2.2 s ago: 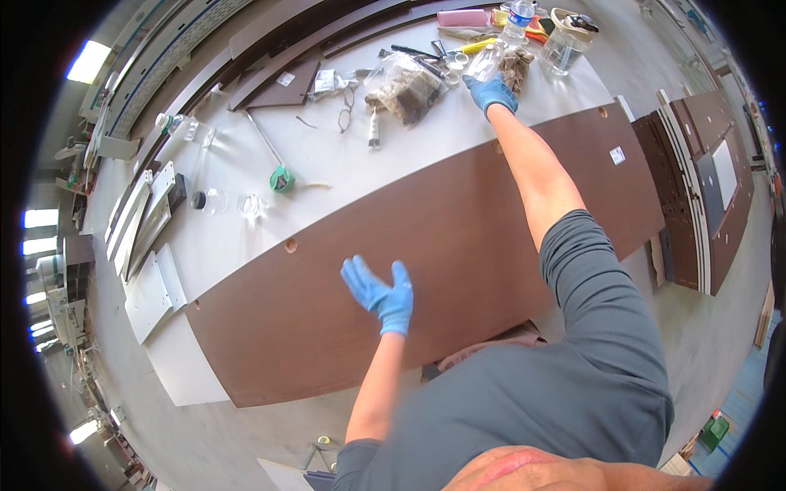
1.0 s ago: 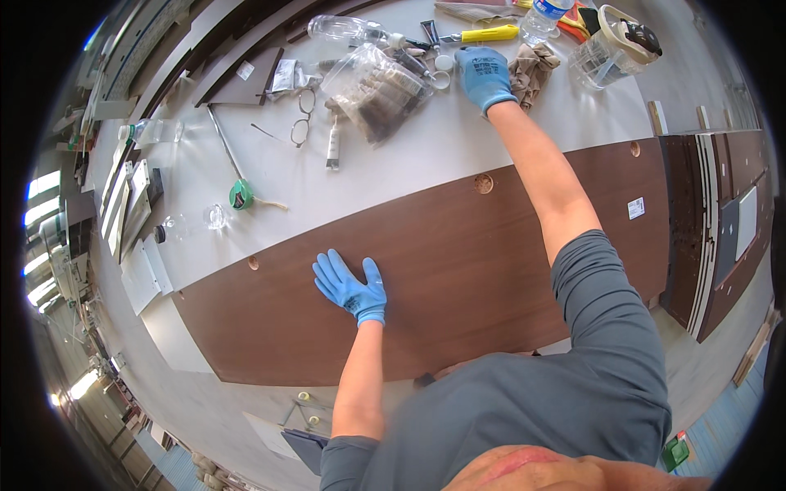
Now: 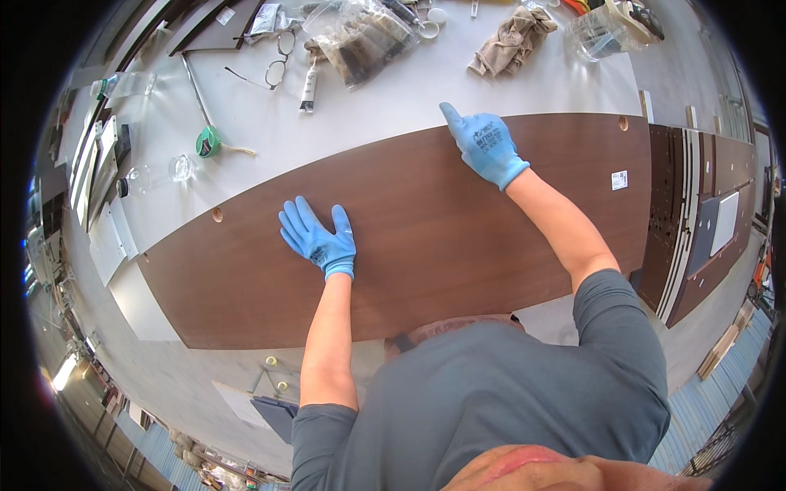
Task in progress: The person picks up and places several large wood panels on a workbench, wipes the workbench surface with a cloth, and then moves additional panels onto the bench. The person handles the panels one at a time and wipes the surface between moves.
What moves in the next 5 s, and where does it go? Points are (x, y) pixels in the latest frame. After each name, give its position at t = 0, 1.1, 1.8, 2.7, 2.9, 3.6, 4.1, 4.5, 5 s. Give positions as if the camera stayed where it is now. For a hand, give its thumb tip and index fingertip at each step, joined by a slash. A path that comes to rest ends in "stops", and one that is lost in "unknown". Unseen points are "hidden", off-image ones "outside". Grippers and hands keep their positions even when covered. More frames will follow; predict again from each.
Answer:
round white plastic cap: hidden (447, 130) (466, 133) stops
round white plastic cap: hidden hidden hidden (583, 110) (597, 119) (621, 120) (620, 122) (621, 121) (625, 125)
right hand: (466, 138)/(447, 107) (447, 123)/(456, 118) (468, 127)/(468, 100) (567, 98)/(571, 102) (592, 120)/(594, 125) (618, 121)/(618, 128) (618, 121)/(623, 135) (618, 120)/(624, 128) (564, 89)/(562, 82)

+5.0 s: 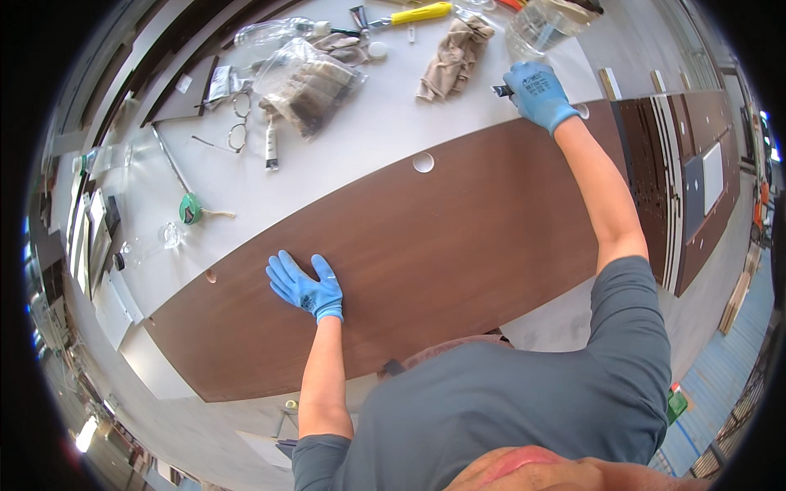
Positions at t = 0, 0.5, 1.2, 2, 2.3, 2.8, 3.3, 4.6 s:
small dark glue tube: (506, 90) (387, 21) hidden hidden hidden hidden hidden hidden
round white plastic cap: (377, 50) (377, 50) (337, 111) (220, 259) (224, 258) (218, 269) (210, 280) (210, 280)
left hand: (316, 257)/(282, 251) (319, 256)/(283, 252) (327, 249)/(288, 246) (247, 326)/(229, 323) (249, 326)/(229, 322) (250, 324)/(233, 319) (301, 292)/(273, 275) (462, 227)/(446, 195)
right hand: (515, 92)/(511, 86) (393, 27)/(397, 20) (347, 106)/(355, 103) (223, 252)/(227, 242) (224, 256)/(230, 230) (218, 265)/(221, 245) (433, 305)/(437, 299) (524, 241)/(525, 230)

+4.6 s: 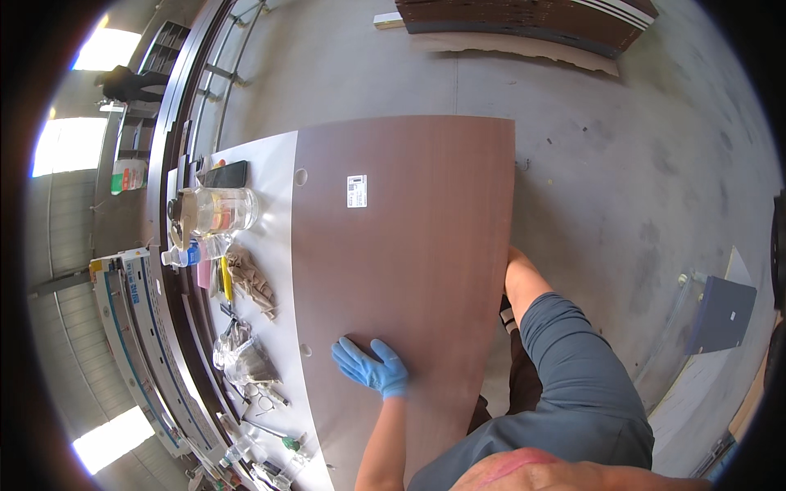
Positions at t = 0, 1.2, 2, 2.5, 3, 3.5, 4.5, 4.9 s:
left hand: (377, 341)/(342, 340) (377, 335)/(343, 334) (427, 451)/(428, 436) (397, 478)/(396, 473) outside outside (344, 490)/(342, 489) (348, 488)/(345, 489)
right hand: (463, 257)/(455, 247) (464, 252)/(459, 243) (432, 449)/(424, 442) (399, 484)/(394, 475) (376, 485)/(371, 484) stops

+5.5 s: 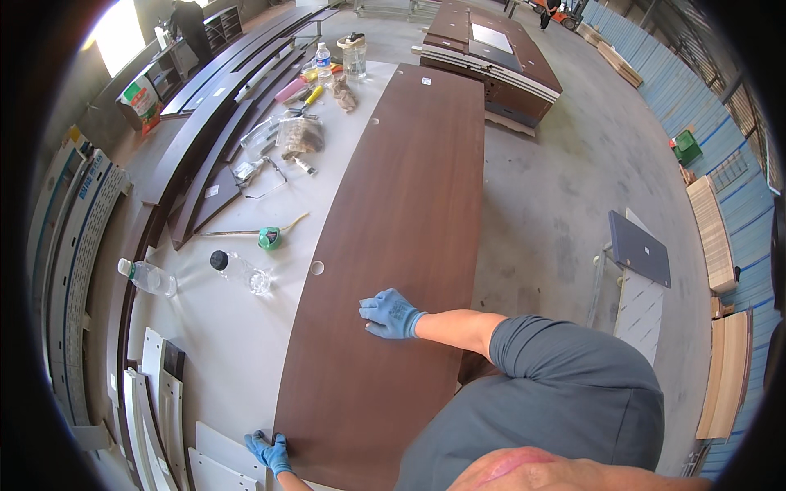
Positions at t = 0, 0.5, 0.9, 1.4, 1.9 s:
round white plastic cap: (279, 438) (280, 437) (286, 436) (296, 435) (311, 433)
left hand: (278, 436)/(256, 431) (275, 436)/(255, 430) (294, 418)/(267, 427) (297, 410)/(268, 421) (455, 299)/(456, 303)
right hand: (371, 325)/(371, 316) (370, 324)/(372, 316) (369, 324)/(373, 317) (362, 318)/(364, 309) (424, 229)/(401, 234)

